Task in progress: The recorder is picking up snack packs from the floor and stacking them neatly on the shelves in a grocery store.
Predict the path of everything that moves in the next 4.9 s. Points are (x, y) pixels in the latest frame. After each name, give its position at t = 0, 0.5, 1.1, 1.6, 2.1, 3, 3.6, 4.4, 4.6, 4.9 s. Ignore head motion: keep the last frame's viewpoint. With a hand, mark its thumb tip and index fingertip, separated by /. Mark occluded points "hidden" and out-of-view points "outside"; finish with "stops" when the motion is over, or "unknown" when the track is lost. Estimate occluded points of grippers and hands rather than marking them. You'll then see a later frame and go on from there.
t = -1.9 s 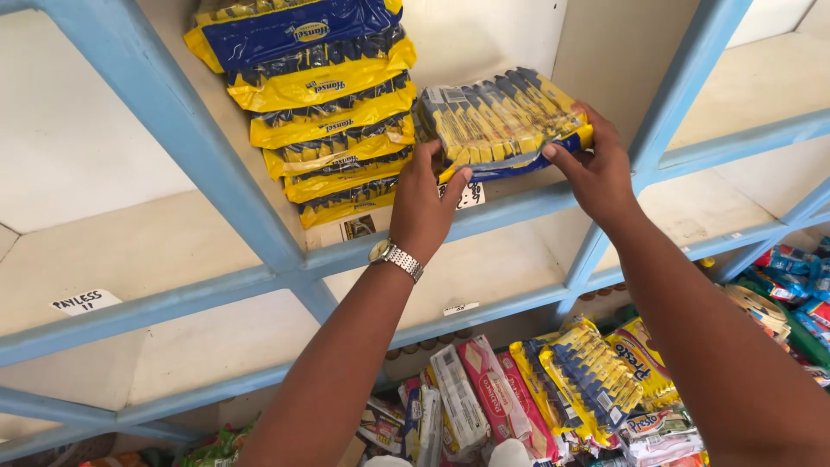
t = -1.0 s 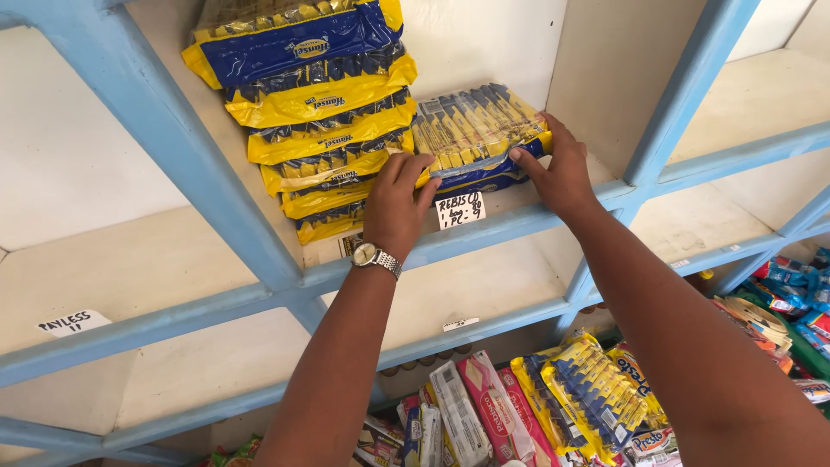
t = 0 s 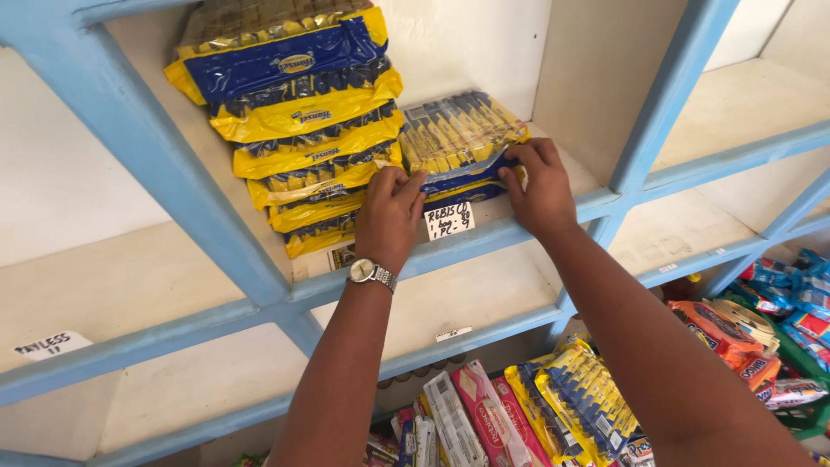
yellow and blue cracker pack: (460, 139) (454, 138) (461, 134) (470, 154) stops
yellow and blue cracker pack: (590, 400) (590, 400) (590, 400) (590, 400) (590, 400) (590, 400) (599, 383) (599, 405) (590, 405) (585, 408)
left hand: (426, 197)/(427, 174) (417, 198)/(425, 175) (416, 195)/(429, 164) (419, 212)/(415, 181) (557, 354)/(576, 336) (563, 392)/(545, 347) (572, 391)/(548, 353) (573, 412)/(554, 386) (562, 415)/(543, 391) (554, 423)/(533, 396)
right hand: (505, 172)/(509, 155) (514, 175)/(504, 154) (519, 174)/(512, 132) (601, 313)/(604, 292) (685, 446)/(705, 432) (618, 453)/(627, 453) (613, 432)/(621, 433) (624, 459)/(627, 452) stops

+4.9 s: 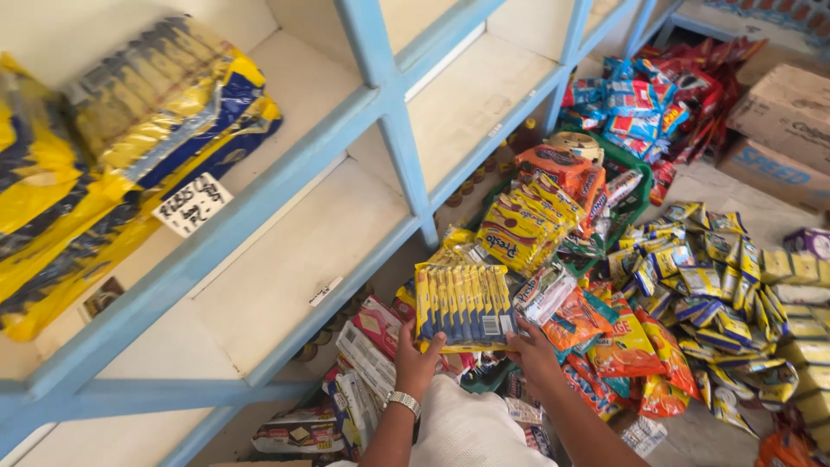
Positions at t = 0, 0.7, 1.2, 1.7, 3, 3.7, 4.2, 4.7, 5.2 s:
yellow and blue cracker pack: (464, 306) (454, 323) (422, 301) (386, 266) (140, 38) (135, 25) (143, 28) (144, 21) (150, 82)
left hand: (442, 335)/(419, 319) (431, 388)/(390, 343) (374, 394)/(331, 342) (321, 399)/(255, 337) (80, 161)/(71, 107) (132, 152)/(53, 84) (130, 154)/(53, 89) (129, 151)/(56, 86) (136, 215)/(80, 160)
right hand: (510, 334)/(513, 320) (516, 342)/(516, 322) (484, 361)/(497, 302) (455, 331)/(476, 260) (174, 53)/outside (174, 35)/outside (182, 37)/outside (191, 31)/outside (232, 85)/(237, 55)

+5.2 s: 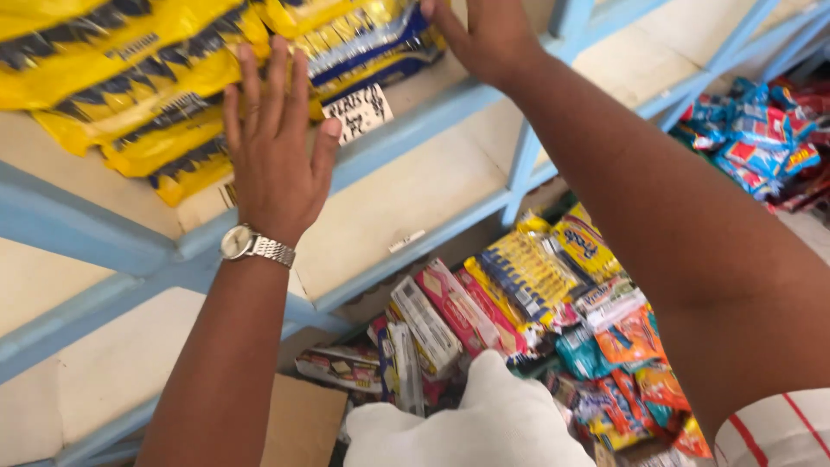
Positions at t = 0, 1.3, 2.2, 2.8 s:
yellow and blue cracker pack: (524, 274) (524, 274) (545, 264) (541, 282)
left hand: (333, 120)/(307, 55) (491, 289)/(478, 260) (504, 275)/(490, 234) (503, 301)/(501, 263)
right hand: (429, 14)/outside (553, 345)/(568, 347) (543, 305)/(549, 307) (557, 321)/(561, 323)

